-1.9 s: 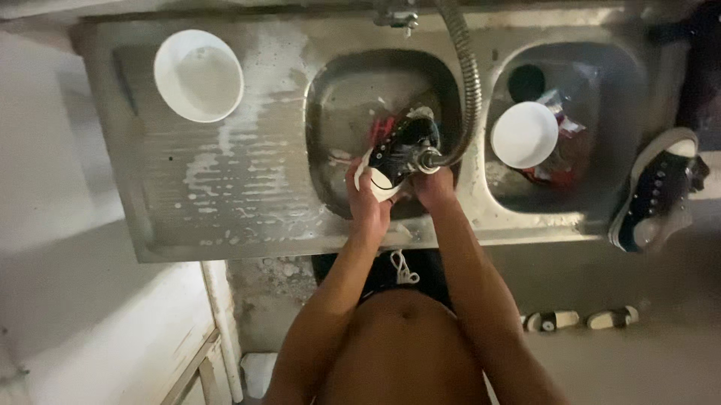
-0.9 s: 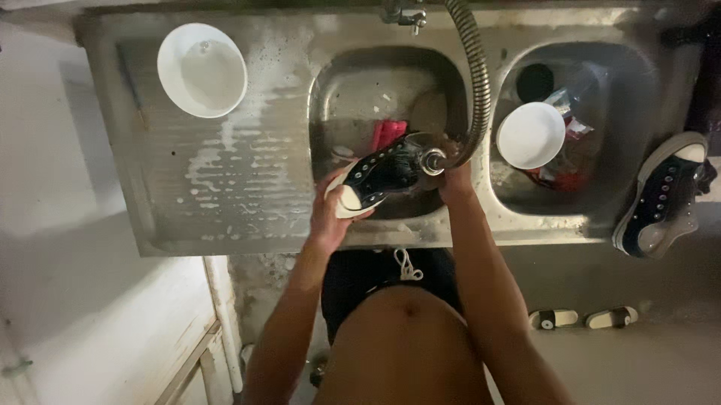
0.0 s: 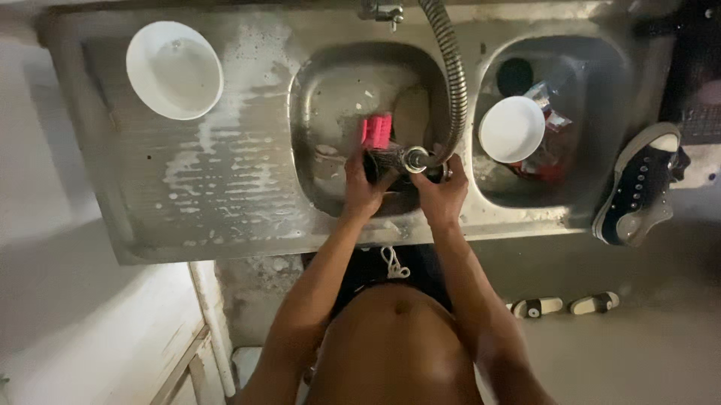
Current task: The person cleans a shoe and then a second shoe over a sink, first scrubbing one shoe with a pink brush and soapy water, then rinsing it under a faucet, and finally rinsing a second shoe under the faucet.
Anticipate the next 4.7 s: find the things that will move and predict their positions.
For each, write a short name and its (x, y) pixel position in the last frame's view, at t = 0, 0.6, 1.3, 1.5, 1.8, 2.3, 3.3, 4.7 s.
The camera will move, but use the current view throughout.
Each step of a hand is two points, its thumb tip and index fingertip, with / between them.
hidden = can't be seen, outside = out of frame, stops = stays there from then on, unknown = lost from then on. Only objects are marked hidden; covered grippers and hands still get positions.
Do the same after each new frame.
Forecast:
black canvas sneaker with white toe cap: (403, 169) (415, 179) (419, 182) (429, 186) (443, 190) (416, 181) (350, 138) (365, 189)
left hand: (394, 167)/(371, 146) (347, 166)/(358, 172) (339, 147)/(348, 144) (355, 143)/(364, 138) (388, 121)/(383, 118) (368, 153)/(364, 142) (370, 61)/(339, 63) (333, 212)/(316, 179)
right hand: (413, 164)/(447, 150) (447, 176)/(473, 157) (452, 183)/(478, 160) (456, 193)/(486, 169) (458, 201)/(495, 177) (462, 189)/(476, 166) (385, 170)/(327, 174) (463, 145)/(400, 143)

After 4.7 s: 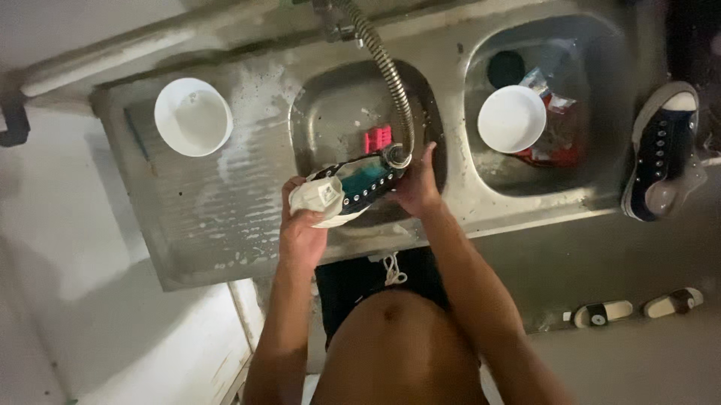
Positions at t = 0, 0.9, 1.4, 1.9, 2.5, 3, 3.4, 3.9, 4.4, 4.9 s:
black canvas sneaker with white toe cap: (350, 187) (383, 165) (373, 167) (339, 169) (361, 175) (366, 172) (366, 176) (332, 157) (345, 158) (345, 186)
left hand: (321, 210)/(301, 182) (331, 178)/(335, 151) (324, 182)/(323, 158) (290, 191)/(283, 159) (315, 187)/(316, 153) (325, 194)/(325, 169) (324, 190)/(325, 166) (297, 96)/(282, 101) (328, 115)/(315, 102) (321, 210)/(300, 176)
right hand: (436, 131)/(383, 143) (505, 147)/(446, 137) (487, 148)/(439, 136) (386, 158)/(404, 129) (444, 145)/(423, 143) (457, 152)/(444, 150) (456, 147)/(448, 150) (393, 175)/(364, 191) (391, 175)/(360, 186) (418, 146)/(376, 148)

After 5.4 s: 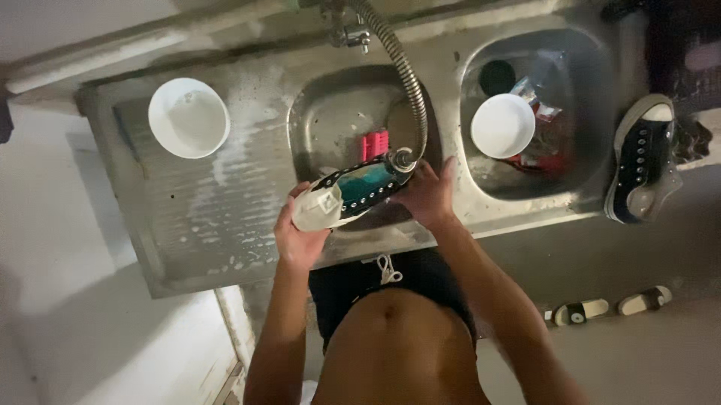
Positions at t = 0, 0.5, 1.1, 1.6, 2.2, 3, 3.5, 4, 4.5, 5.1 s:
black canvas sneaker with white toe cap: (354, 191) (392, 169) (413, 172) (425, 179) (423, 186) (351, 174) (374, 161) (371, 165) (358, 165) (355, 173)
left hand: (294, 198)/(307, 183) (329, 162)/(342, 151) (349, 134)/(358, 143) (362, 142)/(378, 131) (366, 135)/(369, 141) (326, 183)/(310, 157) (311, 167)/(316, 168) (313, 159)/(320, 164) (288, 153)/(310, 143) (330, 128)/(294, 143)
right hand: (451, 153)/(411, 151) (502, 165)/(458, 141) (438, 181)/(467, 153) (451, 189)/(474, 163) (442, 190)/(466, 163) (396, 159)/(395, 144) (420, 149)/(428, 138) (426, 148)/(428, 135) (441, 144)/(447, 139) (404, 170)/(382, 189)

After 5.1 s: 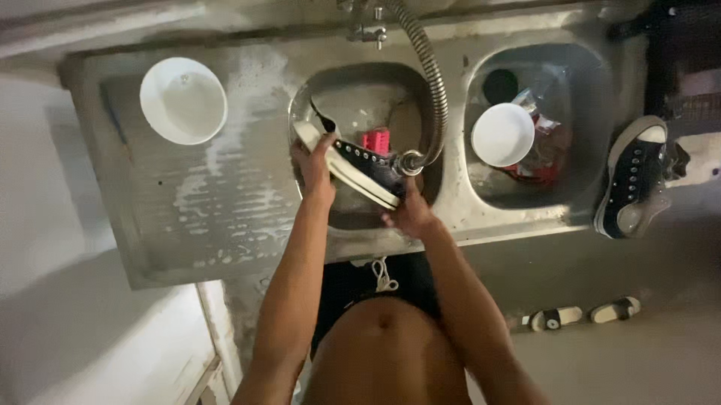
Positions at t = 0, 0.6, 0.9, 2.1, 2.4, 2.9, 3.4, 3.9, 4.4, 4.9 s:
black canvas sneaker with white toe cap: (356, 169) (320, 157) (296, 165) (416, 174) (443, 177) (452, 187) (435, 190) (367, 176) (353, 174) (427, 184)
left hand: (336, 121)/(294, 133) (337, 117)/(285, 90) (270, 164)/(259, 143) (337, 152)/(351, 156) (382, 164)/(387, 160) (392, 135)/(410, 141) (382, 144)/(352, 132) (333, 178)/(328, 163) (297, 153)/(303, 145) (360, 163)/(364, 171)
right hand: (406, 169)/(381, 187) (393, 159)/(377, 166) (381, 137)/(374, 141) (452, 159)/(483, 143) (462, 167)/(505, 150) (477, 182)/(508, 170) (467, 177)/(488, 166) (444, 149)/(438, 146) (414, 149)/(412, 142) (454, 178)/(484, 162)

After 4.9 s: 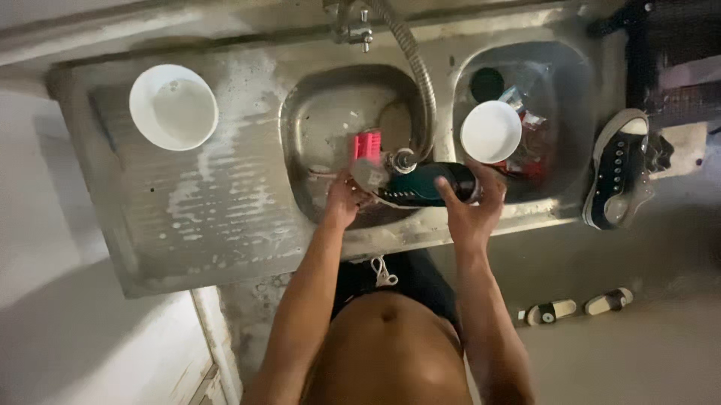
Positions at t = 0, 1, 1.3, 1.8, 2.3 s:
black canvas sneaker with white toe cap: (418, 185) (386, 177) (417, 186) (362, 181) (379, 176)
left hand: (352, 166)/(357, 174) (315, 172)/(321, 175) (359, 167)/(352, 170) (348, 180)/(326, 168) (325, 179)/(323, 181)
right hand: (444, 176)/(472, 161) (434, 164)/(446, 152) (437, 183)/(473, 166) (413, 153)/(398, 156) (421, 162)/(443, 154)

